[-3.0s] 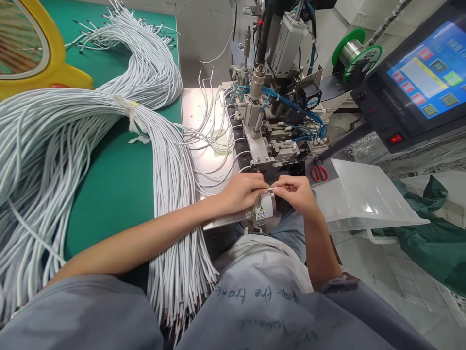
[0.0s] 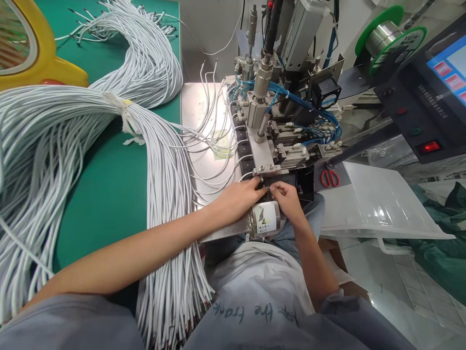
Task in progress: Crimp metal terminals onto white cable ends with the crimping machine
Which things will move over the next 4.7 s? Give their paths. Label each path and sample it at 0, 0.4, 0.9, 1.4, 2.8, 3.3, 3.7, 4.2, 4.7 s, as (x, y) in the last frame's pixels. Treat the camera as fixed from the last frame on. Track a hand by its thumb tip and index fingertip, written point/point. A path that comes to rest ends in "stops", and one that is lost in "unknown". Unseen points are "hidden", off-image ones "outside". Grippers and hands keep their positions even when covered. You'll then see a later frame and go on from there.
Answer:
white cable: (265, 188) (265, 187) (265, 188) (264, 188) (246, 157) stops
white cable: hidden hidden hidden hidden (269, 225) (274, 199) (276, 197) (274, 197) (272, 196)
left hand: (255, 194)/(263, 190) (255, 194)/(263, 191) (256, 194)/(264, 192) (254, 194)/(262, 192) (278, 210)/(267, 213) (270, 197)/(276, 201) (258, 196)/(274, 199) (265, 199)/(268, 202) (267, 200)/(265, 201)
right hand: (270, 186)/(270, 191) (270, 184)/(269, 188) (269, 185)/(270, 188) (268, 186)/(271, 192) (260, 224)/(261, 228) (277, 195)/(275, 194) (280, 197)/(275, 201) (279, 194)/(277, 208) (277, 191)/(274, 201)

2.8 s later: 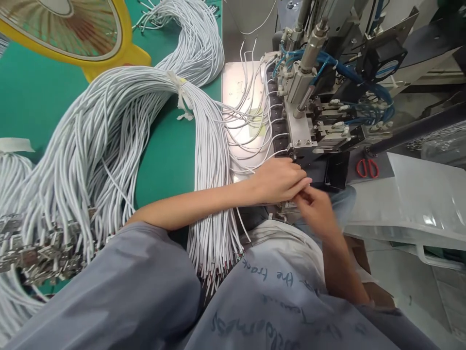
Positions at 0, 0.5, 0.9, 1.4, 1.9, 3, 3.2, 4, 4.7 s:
white cable: (300, 191) (307, 167) (307, 167) (306, 166) (302, 168) (296, 165) (296, 164) (295, 164) (282, 153)
left hand: (309, 180)/(296, 185) (302, 167)/(307, 173) (289, 167)/(304, 173) (296, 170)/(297, 175) (297, 173)/(294, 176) (281, 170)/(291, 168) (281, 169)/(291, 168) (280, 168)/(288, 169) (269, 160)/(274, 156)
right hand: (288, 193)/(288, 199) (310, 165)/(307, 166) (312, 169)/(305, 173) (311, 167)/(307, 180) (308, 164)/(303, 175) (300, 162)/(299, 167) (299, 162)/(299, 167) (298, 160)/(301, 170) (257, 219)/(255, 218)

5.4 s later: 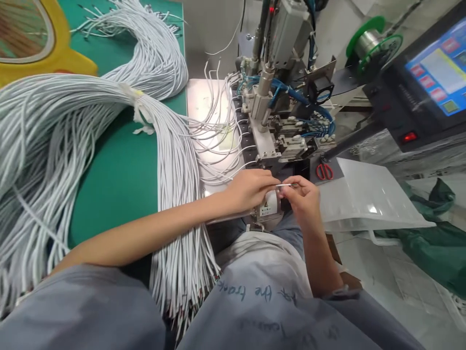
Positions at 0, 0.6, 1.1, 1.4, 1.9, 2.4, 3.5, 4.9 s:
white cable: (282, 185) (277, 181) (275, 182) (275, 182) (269, 174) (268, 175) (262, 177) (249, 146)
left hand: (276, 185)/(280, 188) (273, 183)/(274, 190) (268, 181)/(265, 186) (269, 183)/(269, 187) (258, 179)/(259, 183) (258, 180)/(263, 179) (247, 181)/(247, 187) (283, 193)/(268, 198)
right hand: (283, 185)/(284, 184) (282, 182)/(277, 185) (277, 182)/(276, 190) (279, 179)/(275, 184) (275, 174)/(271, 176) (272, 173)/(271, 178) (280, 169)/(280, 178) (251, 215)/(253, 224)

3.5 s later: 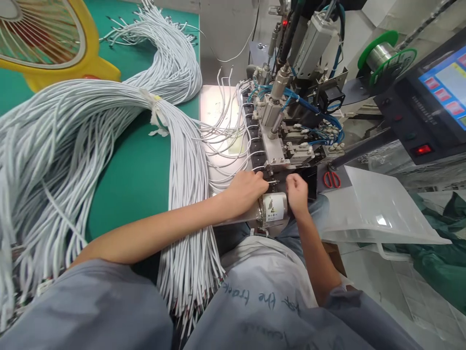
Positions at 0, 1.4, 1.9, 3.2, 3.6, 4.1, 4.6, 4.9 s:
white cable: (271, 182) (258, 151) stops
white cable: hidden (277, 214) (284, 181) (285, 184) (286, 186) (285, 184) (280, 180) (278, 180)
left hand: (256, 185)/(256, 191) (292, 199)/(276, 203) (278, 182)/(282, 185) (270, 186)/(277, 193) (267, 188)/(277, 191) (272, 182)/(277, 187) (267, 184)/(269, 186) (264, 183)/(271, 180)
right hand: (289, 175)/(288, 183) (259, 219)/(260, 228) (285, 180)/(283, 180) (289, 183)/(282, 186) (288, 188)/(286, 195) (287, 184)/(288, 196) (286, 180)/(281, 181) (280, 179)/(279, 183)

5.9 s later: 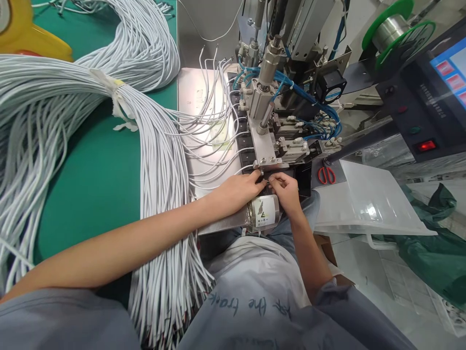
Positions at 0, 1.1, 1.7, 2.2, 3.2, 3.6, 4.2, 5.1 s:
white cable: (266, 181) (253, 171) (247, 150) stops
white cable: hidden (200, 245) (223, 239) (284, 198) (278, 197) (279, 194) (273, 188) (267, 183)
left hand: (253, 188)/(262, 183) (238, 178)/(242, 178) (279, 211)/(272, 213) (277, 200)/(283, 200) (275, 202)/(279, 205) (269, 197)/(272, 198) (267, 193)/(268, 195) (252, 188)/(262, 185)
right hand: (270, 178)/(269, 181) (199, 250)/(196, 247) (225, 242)/(231, 253) (287, 199)/(284, 196) (281, 194)/(273, 195) (285, 196)/(277, 206) (279, 186)/(273, 192) (271, 179)/(270, 184)

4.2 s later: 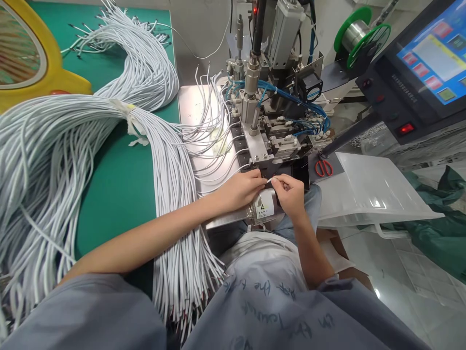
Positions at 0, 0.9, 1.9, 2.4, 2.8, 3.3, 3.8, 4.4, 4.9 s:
white cable: (268, 182) (263, 178) (262, 180) (246, 170) (244, 167) stops
white cable: hidden hidden hidden (207, 233) (208, 203) (282, 204) (278, 196) (273, 192) (271, 189)
left hand: (263, 186)/(265, 189) (250, 184)/(260, 181) (245, 185)/(245, 189) (234, 179)/(239, 177) (263, 194)/(260, 194) (279, 207)/(283, 196) (275, 199)/(275, 204) (271, 196)/(271, 202) (264, 192)/(265, 197)
right hand: (273, 179)/(269, 186) (267, 174)/(267, 180) (265, 173)/(270, 182) (211, 233)/(209, 231) (201, 221)/(203, 232) (273, 206)/(279, 207) (286, 192)/(278, 194) (277, 190)/(271, 190) (275, 184)/(273, 196)

